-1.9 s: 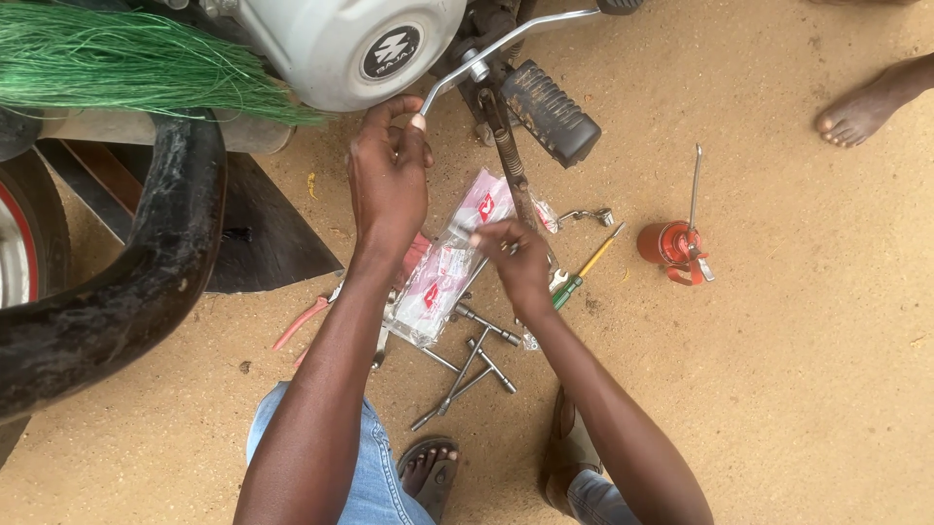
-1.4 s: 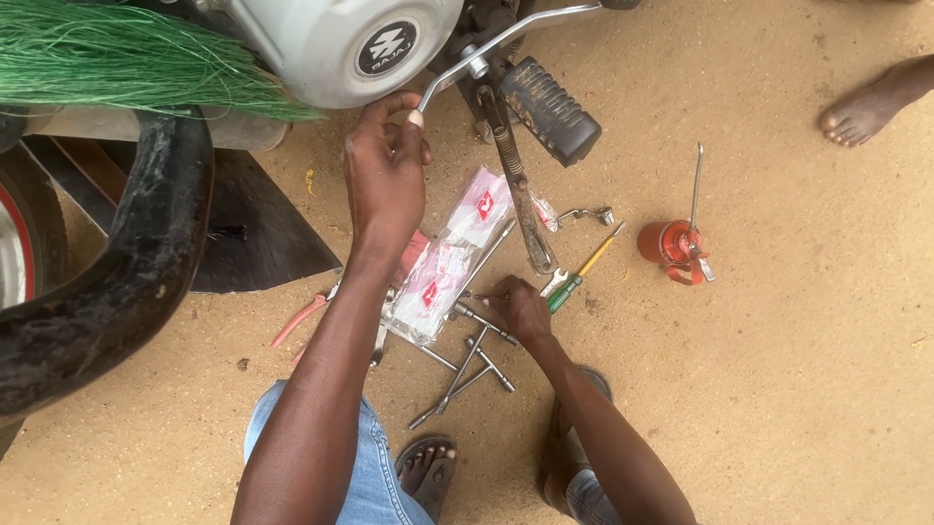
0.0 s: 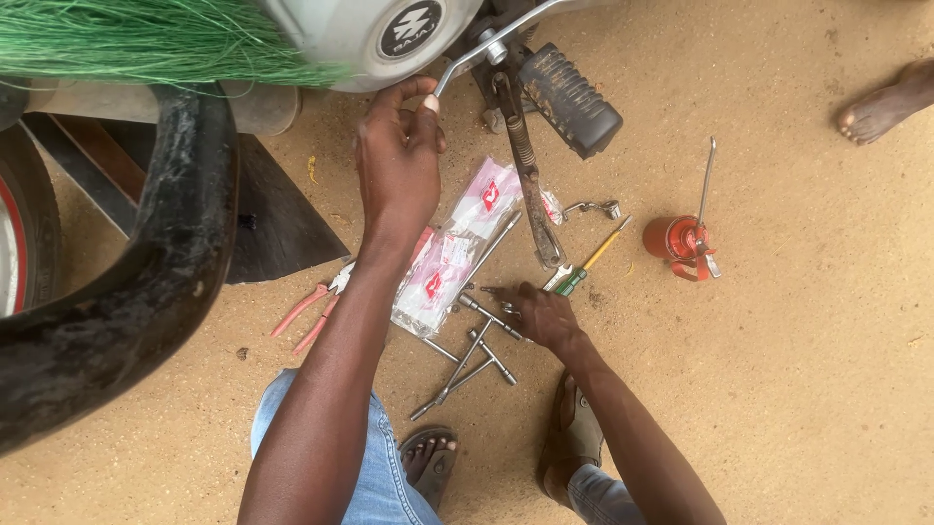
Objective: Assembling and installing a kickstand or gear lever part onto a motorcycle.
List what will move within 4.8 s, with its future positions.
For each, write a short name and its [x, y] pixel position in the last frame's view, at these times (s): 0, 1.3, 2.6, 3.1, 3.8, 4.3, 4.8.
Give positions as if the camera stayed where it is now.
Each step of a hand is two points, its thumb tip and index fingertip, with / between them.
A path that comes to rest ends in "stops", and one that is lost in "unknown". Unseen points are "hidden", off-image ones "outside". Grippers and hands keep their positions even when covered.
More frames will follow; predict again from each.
long chrome gear lever with black pedal: [493, 44] [477, 59] [477, 61] [482, 56] [485, 54] [484, 60] [487, 51]
short chrome shift linkage arm: hidden [507, 38] [348, 189] [386, 236] [423, 282] [523, 316] [500, 337]
left hand: [431, 105]/[430, 86] [428, 117]/[429, 93] [424, 121]/[424, 101] [419, 125]/[426, 101] [422, 125]/[426, 101] [427, 123]/[429, 106] [428, 113]/[430, 93]
right hand: [504, 311]/[493, 293] [527, 20]/outside [510, 177]/[507, 180] [396, 206]/[391, 180] [415, 270]/[410, 251] [521, 323]/[515, 320] [496, 351]/[509, 348]

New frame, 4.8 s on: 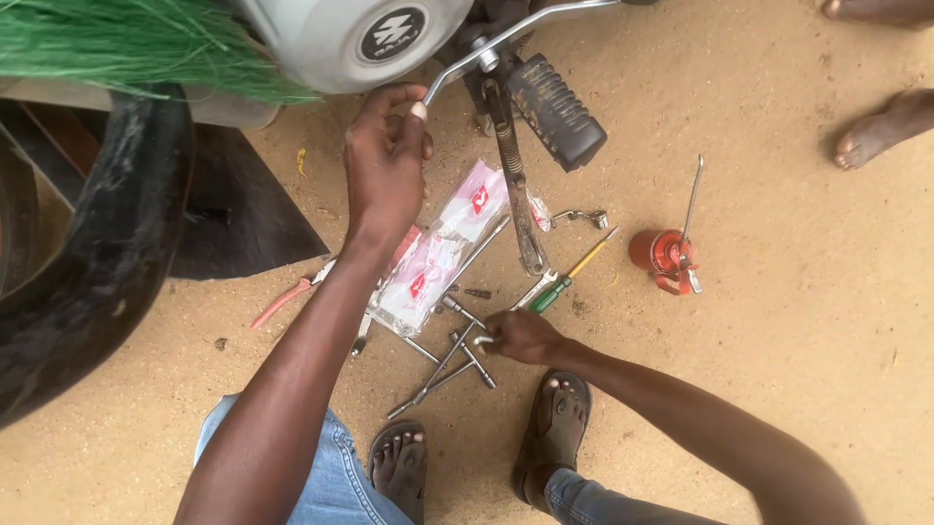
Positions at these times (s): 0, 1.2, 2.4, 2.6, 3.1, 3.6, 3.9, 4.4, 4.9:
long chrome gear lever with black pedal: [485, 51] [486, 62] [499, 62] [493, 60] [488, 62] [484, 61] [478, 68] [457, 82] [451, 83]
short chrome shift linkage arm: [485, 340] [595, 376] hidden hidden [567, 296] [577, 231] [502, 86] [471, 47] [465, 46]
long T-handle socket wrench: [466, 267] [489, 460] hidden hidden hidden hidden hidden hidden hidden
left hand: [420, 112]/[423, 91] [426, 126]/[430, 107] [437, 127]/[441, 108] [432, 125]/[436, 108] [425, 125]/[429, 108] [423, 129]/[427, 106] [419, 133]/[424, 110] [419, 131]/[425, 112] [418, 132]/[424, 103]
right hand: [480, 353]/[494, 351] [575, 387]/[560, 386] outside/[920, 354] [828, 366]/[800, 343] [559, 322]/[553, 295] [577, 236]/[566, 199] [521, 99]/[516, 43] [489, 58]/[496, 16] [484, 56]/[491, 18]

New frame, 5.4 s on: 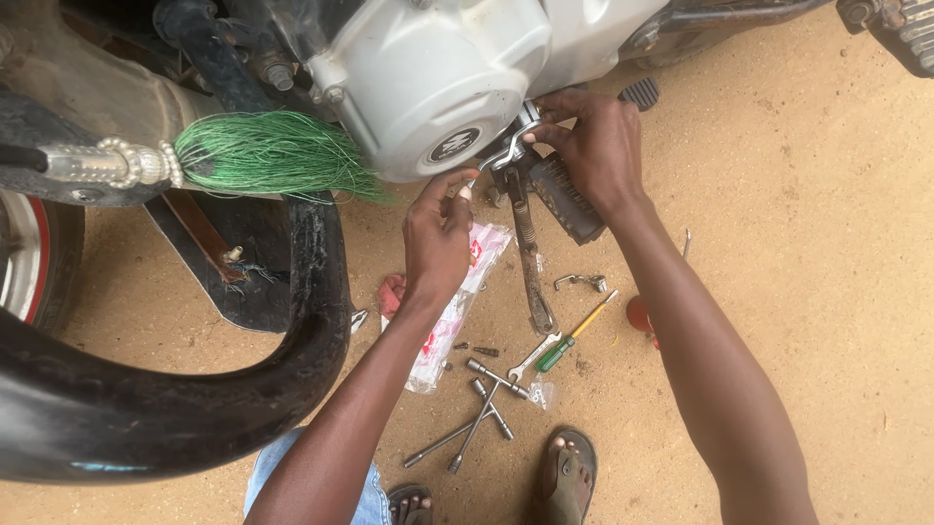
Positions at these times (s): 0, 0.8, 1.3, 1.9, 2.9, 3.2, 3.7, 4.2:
long chrome gear lever with black pedal: [496, 156] [507, 148] [508, 147] [518, 143] [517, 123] [507, 153] [514, 146] [525, 147]
small bent metal link rod: hidden hidden hidden hidden hidden [508, 317] [508, 317] [503, 341]
left hand: [467, 199]/[475, 175] [463, 197]/[475, 172] [462, 200]/[470, 169] [464, 194]/[470, 162] [459, 173]/[467, 145] [450, 202]/[457, 173] [455, 190]/[463, 168] [466, 193]/[475, 170]
right hand: [534, 135]/[540, 106] [519, 130]/[530, 107] [518, 130]/[533, 117] [614, 203]/[642, 200] [632, 349]/[626, 334] [676, 280]/[679, 261] [551, 354]/[526, 332] [510, 344]/[507, 335]

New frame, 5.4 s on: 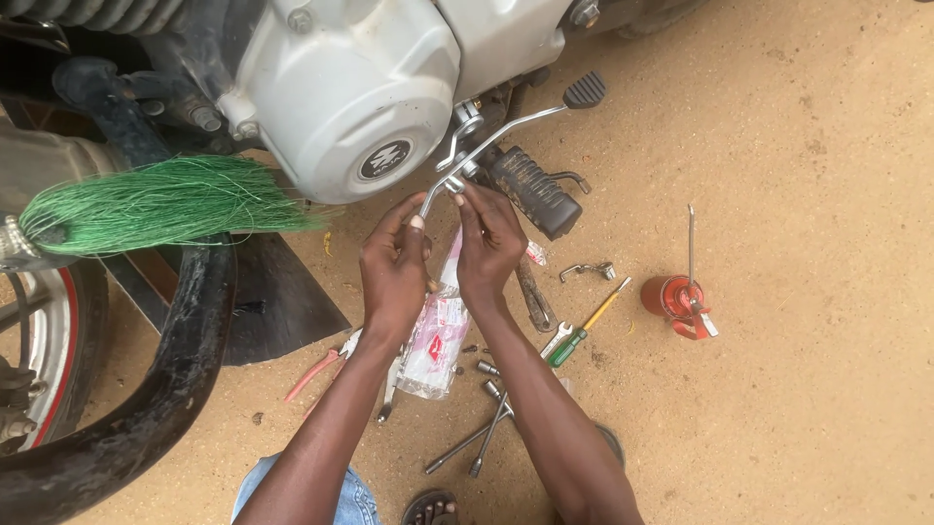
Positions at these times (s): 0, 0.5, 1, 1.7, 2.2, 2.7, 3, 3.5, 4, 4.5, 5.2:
long chrome gear lever with black pedal: [457, 172] [465, 164] [469, 168] [465, 165] [460, 164] [461, 166] [466, 162] [483, 159] [491, 226] [624, 393] [663, 507]
short chrome shift linkage arm: [463, 125] [463, 125] [463, 125] [463, 125] [463, 125] [463, 131] [464, 132] [483, 144] [488, 198] [656, 382] [713, 510]
left hand: [421, 223]/[423, 195] [423, 228]/[423, 196] [429, 236]/[430, 196] [444, 190]/[435, 148] [443, 184]/[437, 157] [438, 186]/[437, 164] [439, 185]/[437, 163] [438, 195]/[449, 174] [433, 241]/[440, 232] [575, 392]/[582, 389] outside
right hand: [460, 202]/[461, 183] [457, 196]/[459, 184] [454, 193]/[458, 185] [453, 194]/[453, 186] [447, 189]/[447, 181] [442, 195]/[437, 183] [446, 195]/[441, 184] [444, 198]/[439, 180] [453, 235]/[459, 217] [586, 355]/[594, 339] [678, 501]/[656, 482]

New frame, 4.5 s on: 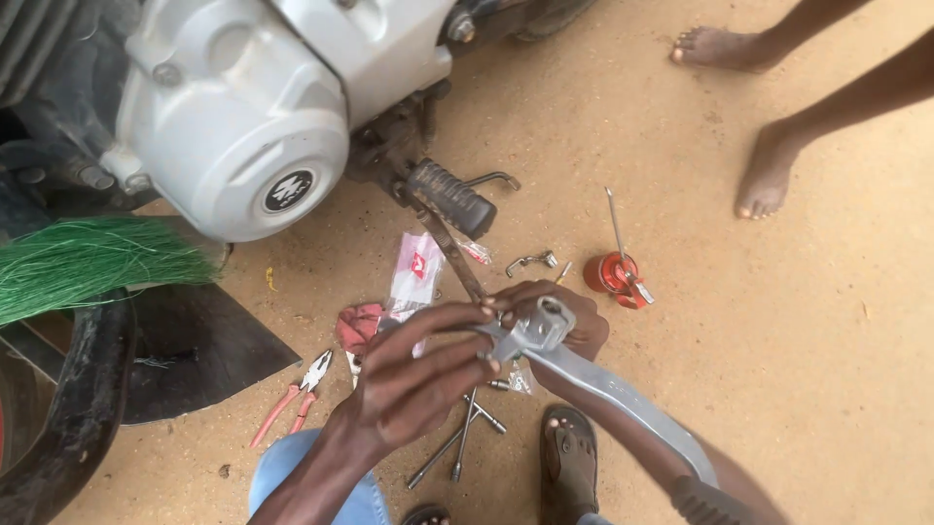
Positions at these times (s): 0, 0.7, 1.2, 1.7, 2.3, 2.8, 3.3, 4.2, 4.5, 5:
long chrome gear lever with black pedal: [537, 350] [704, 451] [579, 426] [562, 344] [531, 347] stops
short chrome shift linkage arm: [537, 327] [629, 442] [555, 443] [531, 362] [509, 370] [503, 371] [511, 365] [504, 370] [506, 372] [503, 364]
left hand: [488, 356]/[492, 351] [567, 478]/[576, 475] [526, 485]/[531, 478] [501, 398]/[519, 395] [468, 396]/[483, 395] [478, 400]/[484, 397] [483, 386]/[491, 376] [466, 389]/[478, 382] [466, 388]/[476, 383] [471, 377]/[481, 369]
right hand: [503, 323]/[510, 306] [619, 447]/[592, 432] [574, 398]/[557, 389] [545, 389]/[532, 367] [526, 379]/[518, 368] [522, 371]/[519, 369] [526, 381]/[516, 357] [506, 392]/[512, 376] [507, 389]/[512, 371] [519, 371]/[515, 376]

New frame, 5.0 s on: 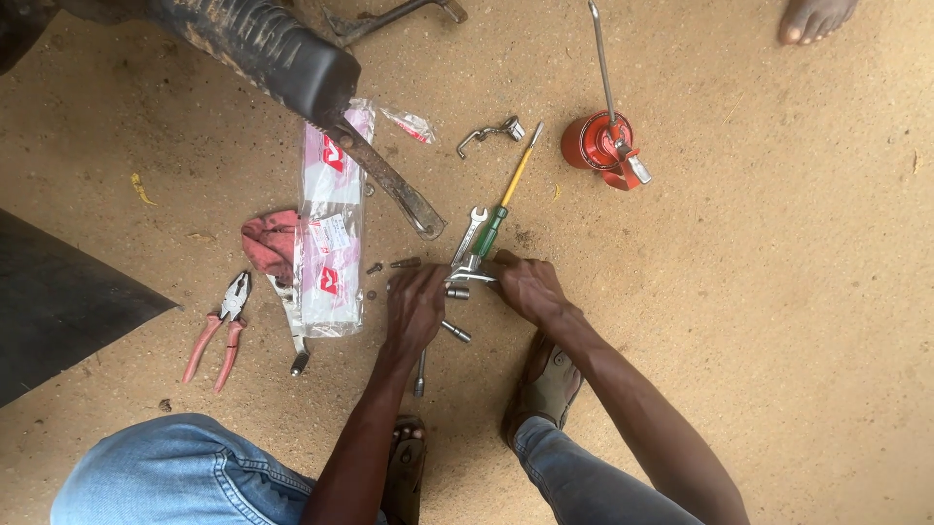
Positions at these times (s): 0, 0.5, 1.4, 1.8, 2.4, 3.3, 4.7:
long chrome gear lever with black pedal: [461, 277] [462, 287] [466, 278] [475, 270] [526, 305] stops
short chrome shift linkage arm: [467, 267] [462, 269] [459, 264] [458, 256] hidden hidden [438, 279]
small clear plastic parts bag: hidden hidden [507, 272] [502, 269] [495, 274] [529, 229] [542, 177]
left hand: [437, 278]/[449, 268] [440, 284]/[445, 265] [428, 282]/[440, 271] [434, 279]/[442, 268] [481, 261]/[483, 255] [518, 224]/[514, 222] [532, 183]/[528, 177]
right hand: [494, 268]/[492, 273] [489, 277]/[491, 269] [509, 262]/[501, 249] [506, 266]/[501, 245] [506, 266]/[504, 245] [533, 234]/[531, 219] [556, 188]/[554, 182]

